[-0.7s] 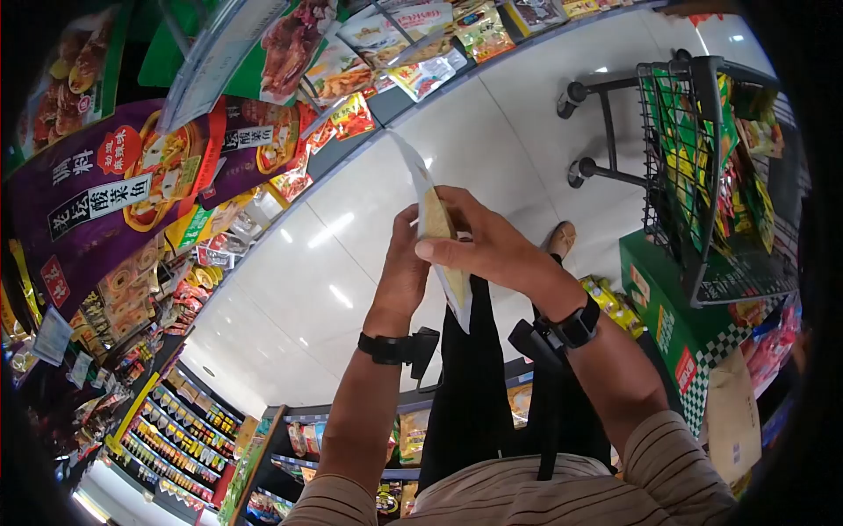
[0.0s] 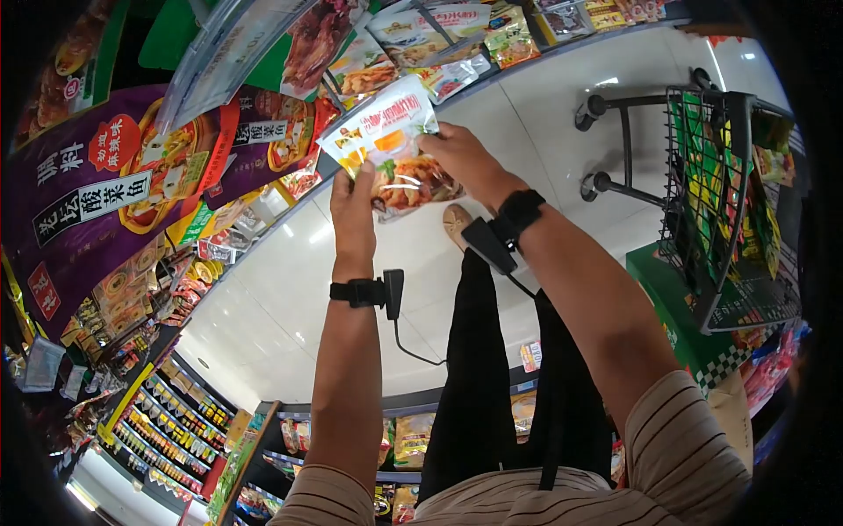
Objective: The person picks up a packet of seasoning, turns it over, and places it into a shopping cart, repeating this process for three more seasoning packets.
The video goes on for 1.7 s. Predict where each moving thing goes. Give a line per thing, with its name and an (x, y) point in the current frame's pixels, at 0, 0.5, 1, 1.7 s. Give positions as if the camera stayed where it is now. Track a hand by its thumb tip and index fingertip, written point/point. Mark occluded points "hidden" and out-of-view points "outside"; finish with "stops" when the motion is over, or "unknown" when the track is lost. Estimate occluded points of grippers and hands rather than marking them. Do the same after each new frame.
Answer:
white seasoning packet with chicken wing picture: (390, 149) (383, 139) (370, 126) (368, 94)
left hand: (368, 166)/(366, 157) (354, 148)/(360, 148) (341, 143)/(347, 136) (323, 103)/(329, 106)
right hand: (417, 138)/(415, 142) (410, 125)/(419, 134) (395, 113)/(405, 122) (407, 89)/(409, 93)

